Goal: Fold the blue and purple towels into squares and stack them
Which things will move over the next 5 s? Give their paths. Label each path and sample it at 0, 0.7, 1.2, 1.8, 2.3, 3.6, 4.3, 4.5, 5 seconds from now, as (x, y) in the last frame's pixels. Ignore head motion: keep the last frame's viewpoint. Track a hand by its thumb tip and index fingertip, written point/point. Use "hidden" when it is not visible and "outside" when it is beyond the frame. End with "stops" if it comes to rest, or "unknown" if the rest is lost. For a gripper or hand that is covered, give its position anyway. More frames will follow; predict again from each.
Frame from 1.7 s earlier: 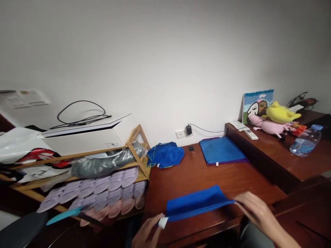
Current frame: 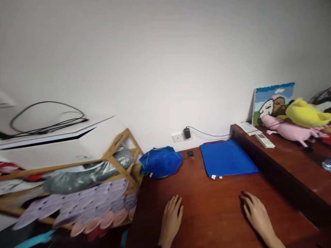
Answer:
long blue towel with white tag: (162, 162) (160, 166) (151, 170) outside outside outside outside (185, 230) (194, 215)
left hand: (180, 205)/(182, 197) (150, 218)/(155, 208) (150, 218)/(154, 208) (151, 240)/(147, 213) outside (80, 246)/(92, 235) (99, 215)/(107, 207) (94, 202)/(102, 195) outside
right hand: (243, 202)/(238, 197) (154, 189)/(153, 183) (162, 173)/(160, 162) (151, 238)/(137, 228) (170, 242)/(159, 241) outside (279, 239)/(285, 231) (268, 201)/(266, 192) (274, 229)/(269, 226)

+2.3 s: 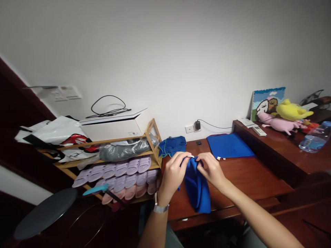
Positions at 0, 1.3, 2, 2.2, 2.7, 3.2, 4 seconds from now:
long blue towel with white tag: (197, 185) (203, 180) (210, 190) (203, 172) (204, 179) (206, 188) (207, 189)
left hand: (187, 157)/(191, 156) (158, 161)/(158, 161) (154, 159)/(153, 160) (150, 153)/(150, 153) (156, 206)/(162, 205) (159, 219)/(162, 215) (156, 224)/(160, 219)
right hand: (200, 163)/(195, 161) (243, 183)/(246, 181) (259, 174)/(263, 174) (253, 155)/(254, 155) (261, 186)/(258, 184) (263, 194)/(261, 195) (266, 201)/(261, 196)

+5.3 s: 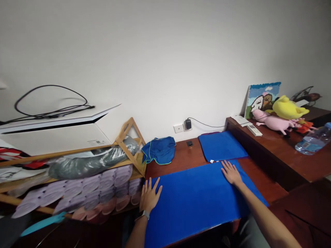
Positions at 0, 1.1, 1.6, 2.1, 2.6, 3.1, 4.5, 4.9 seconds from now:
left hand: (160, 187)/(158, 178) (160, 186)/(157, 178) (162, 185)/(159, 177) (162, 185)/(160, 176) (166, 184)/(164, 176) (189, 197)/(190, 186) (162, 219)/(164, 204) (159, 187)/(159, 178)
right hand: (222, 169)/(221, 162) (231, 168)/(232, 161) (212, 168)/(211, 161) (219, 171)/(218, 163) (222, 170)/(223, 162) (225, 188)/(224, 178) (245, 187)/(244, 178) (196, 178)/(195, 169)

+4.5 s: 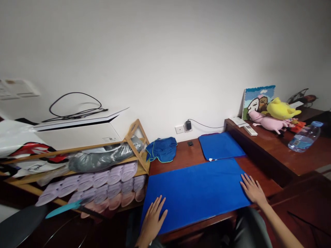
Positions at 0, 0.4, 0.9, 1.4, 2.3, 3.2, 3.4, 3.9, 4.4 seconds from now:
left hand: (164, 211)/(166, 198) (161, 183)/(161, 175) (162, 183)/(160, 175) (162, 183)/(160, 175) (158, 179)/(158, 173) stops
right hand: (242, 184)/(242, 176) (195, 175)/(194, 167) (230, 166)/(232, 160) (230, 166)/(232, 160) (227, 165)/(229, 160) (226, 167)/(228, 160) (229, 166)/(232, 160) (229, 164)/(233, 159) (175, 186)/(174, 176)

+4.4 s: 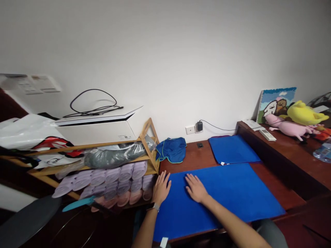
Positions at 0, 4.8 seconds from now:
right hand: (186, 188)/(185, 178) (272, 185)/(268, 185)

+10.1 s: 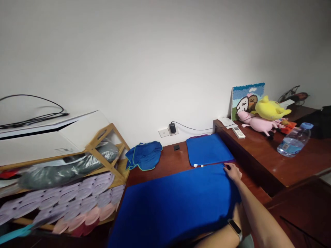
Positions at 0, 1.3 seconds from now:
long blue towel with white tag: (178, 206) (150, 226)
left hand: (265, 222)/(264, 211) outside
right hand: (225, 166)/(224, 164) (125, 197)/(126, 195)

